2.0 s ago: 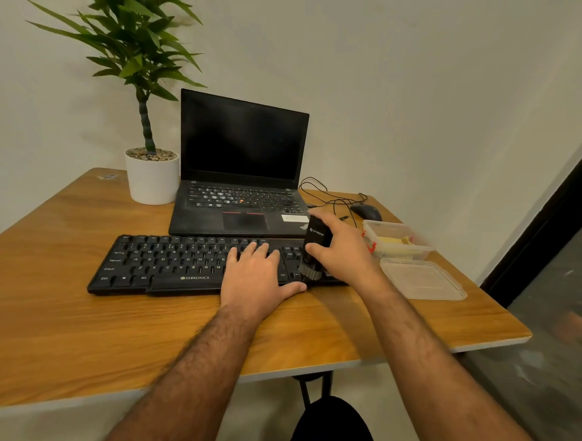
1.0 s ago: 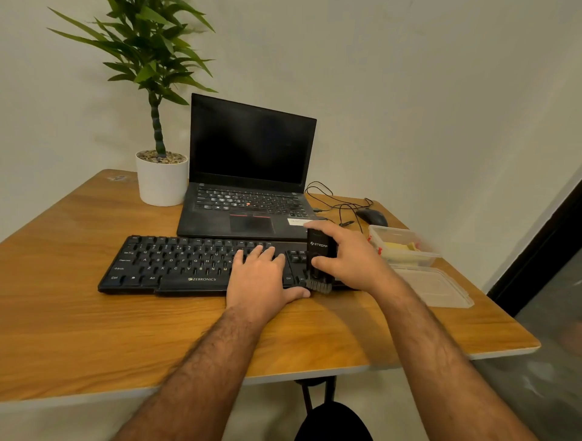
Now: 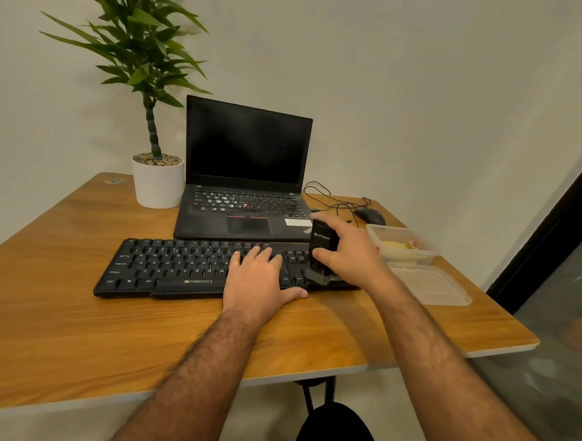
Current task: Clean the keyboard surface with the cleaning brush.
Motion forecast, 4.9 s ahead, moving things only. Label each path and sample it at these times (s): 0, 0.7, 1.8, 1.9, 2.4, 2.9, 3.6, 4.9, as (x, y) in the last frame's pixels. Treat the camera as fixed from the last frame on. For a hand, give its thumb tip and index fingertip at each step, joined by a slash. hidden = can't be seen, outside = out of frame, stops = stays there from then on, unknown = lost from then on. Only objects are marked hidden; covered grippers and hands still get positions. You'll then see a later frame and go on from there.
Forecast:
black cleaning brush: (322, 248) (327, 252) (357, 226) (343, 221) (340, 223) (340, 225) (333, 226) (338, 236)
left hand: (309, 289)/(279, 250) (309, 286)/(279, 251) (335, 288)/(303, 244) (336, 288)/(304, 245) (332, 286)/(303, 251) stops
right hand: (314, 248)/(312, 209) (321, 255)/(321, 216) (349, 225)/(368, 199) (337, 221)/(352, 192) (337, 223)/(343, 195) (337, 225)/(343, 196) (329, 227)/(334, 197) (333, 235)/(326, 201)

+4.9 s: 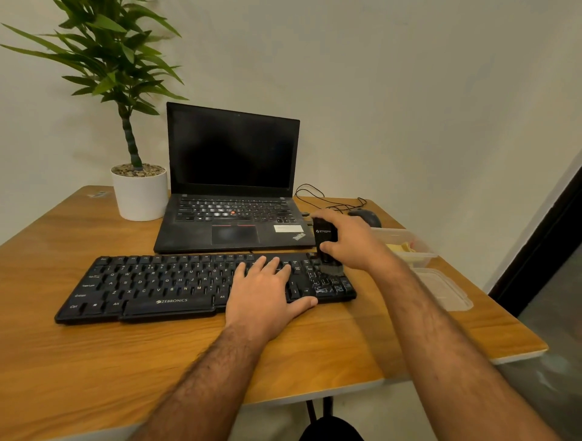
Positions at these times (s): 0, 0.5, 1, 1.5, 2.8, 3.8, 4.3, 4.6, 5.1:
black cleaning brush: (326, 243) (318, 237) (314, 246) (322, 258) (334, 244) (334, 244) (328, 240) (342, 245) (334, 240)
left hand: (318, 295)/(289, 259) (318, 295)/(289, 260) (317, 296)/(289, 260) (317, 296)/(288, 260) (318, 296)/(289, 261) (332, 299)/(305, 264) stops
right hand: (321, 241)/(312, 206) (312, 240)/(308, 202) (308, 249)/(306, 209) (315, 263)/(310, 221) (328, 249)/(330, 204) (328, 248)/(327, 208) (323, 243)/(325, 205) (336, 244)/(330, 209) (330, 238)/(326, 205)

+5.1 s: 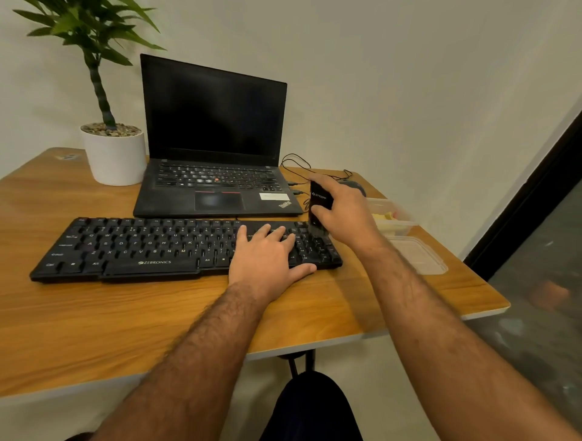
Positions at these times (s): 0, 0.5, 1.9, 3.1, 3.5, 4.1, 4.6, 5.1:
black cleaning brush: (320, 206) (313, 205) (331, 210) (329, 208) (322, 212) (330, 226) (343, 222) (344, 218)
right hand: (316, 204)/(314, 170) (309, 205)/(311, 169) (326, 211)/(329, 178) (326, 206)/(337, 172) (317, 212)/(320, 174) (325, 229)/(322, 189) (336, 226)/(346, 188) (337, 219)/(349, 181)

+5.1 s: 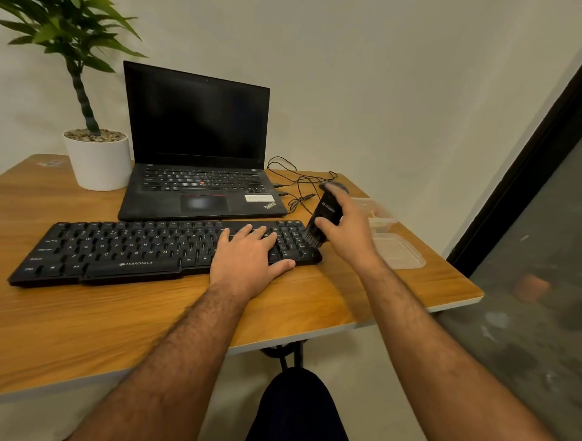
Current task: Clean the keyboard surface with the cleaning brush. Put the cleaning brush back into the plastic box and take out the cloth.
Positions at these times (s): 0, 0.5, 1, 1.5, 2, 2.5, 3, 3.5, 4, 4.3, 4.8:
black cleaning brush: (325, 216) (313, 223) (318, 229) (309, 196) (306, 199) (341, 242) (353, 241) (318, 223) (274, 212) (264, 213) (275, 208)
left hand: (296, 258)/(275, 228) (296, 257)/(275, 228) (296, 257)/(275, 228) (296, 257)/(275, 227) (295, 257)/(275, 227) (296, 257)/(275, 227) (304, 256)/(293, 232) (289, 230)/(293, 253) (263, 209)/(271, 206) (251, 205)/(264, 206) (262, 202)/(276, 196)
right hand: (318, 217)/(329, 181) (307, 223)/(312, 185) (314, 229)/(316, 191) (304, 196)/(317, 163) (302, 200)/(308, 169) (335, 239)/(347, 204) (343, 243)/(370, 212) (317, 221)/(353, 216) (280, 210)/(290, 203) (278, 191)/(263, 207) (282, 183)/(266, 182)

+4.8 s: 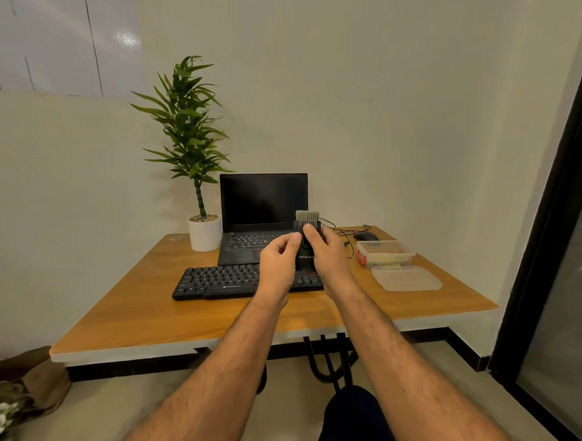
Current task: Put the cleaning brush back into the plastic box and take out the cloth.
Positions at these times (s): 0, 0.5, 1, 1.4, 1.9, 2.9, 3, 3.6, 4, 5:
black cleaning brush: (306, 242) (309, 244) (349, 259) (413, 274) (439, 288) (430, 285) stops
yellow cloth: (386, 257) (386, 257) (386, 257) (386, 257) (386, 257) (386, 257) (386, 257) (385, 255) (384, 247) (372, 219)
left hand: (296, 235)/(304, 233) (298, 234)/(304, 233) (341, 244)/(346, 251) (406, 292)/(393, 270) (436, 296)/(419, 284) (388, 242)/(382, 235) (388, 244)/(381, 238) (391, 248)/(381, 248) (391, 250)/(380, 241) (366, 212)/(366, 215)
right hand: (305, 225)/(298, 226) (307, 234)/(303, 226) (350, 242)/(350, 249) (416, 267)/(420, 270) (444, 280)/(452, 293) (404, 242)/(406, 244) (400, 242)/(399, 243) (396, 245)/(397, 243) (390, 241)/(393, 241) (378, 190)/(375, 193)

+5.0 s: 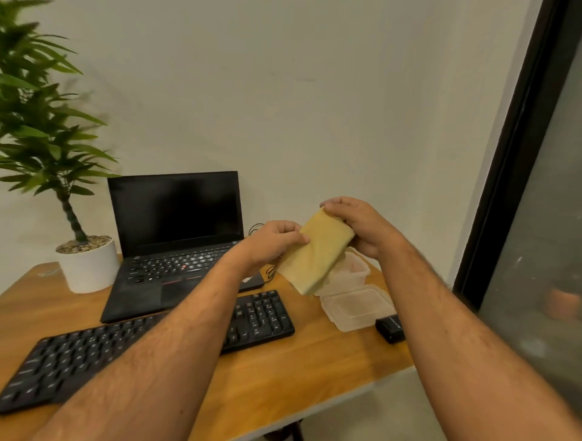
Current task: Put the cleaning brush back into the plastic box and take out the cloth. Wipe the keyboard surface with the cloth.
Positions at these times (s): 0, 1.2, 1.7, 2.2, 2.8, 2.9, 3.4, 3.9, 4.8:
yellow cloth: (316, 250) (255, 345) (293, 318) (275, 291) (255, 310) (253, 309) (243, 312) (239, 315) (267, 318)
black external keyboard: (155, 349) (155, 349) (162, 342) (146, 362) (141, 362) stops
left hand: (309, 238)/(308, 243) (258, 296)/(249, 258) (221, 343)/(202, 308) (251, 347)/(224, 302) (263, 355)/(227, 312) stops
right hand: (323, 205)/(320, 210) (237, 325)/(248, 289) (292, 284)/(295, 283) (273, 287)/(274, 286) (267, 313)/(258, 293) (267, 309)/(261, 289) (257, 311)/(249, 293) (256, 314)/(243, 307) (276, 296)/(266, 301)

